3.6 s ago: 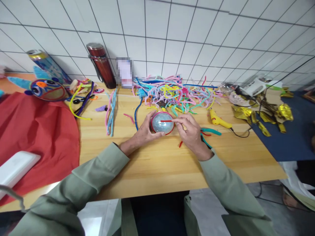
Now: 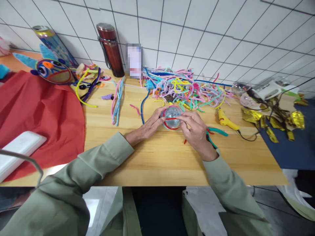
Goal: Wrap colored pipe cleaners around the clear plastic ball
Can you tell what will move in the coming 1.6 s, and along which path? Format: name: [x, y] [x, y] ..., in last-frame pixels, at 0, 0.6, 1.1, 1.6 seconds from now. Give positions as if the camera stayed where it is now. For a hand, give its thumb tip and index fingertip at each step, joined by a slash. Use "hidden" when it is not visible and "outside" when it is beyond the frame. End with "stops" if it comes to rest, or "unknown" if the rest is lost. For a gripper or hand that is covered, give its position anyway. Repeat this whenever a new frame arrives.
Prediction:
right hand: [183, 120]/[173, 118] [182, 118]/[179, 118] [182, 117]/[182, 118] [186, 115]/[186, 115]

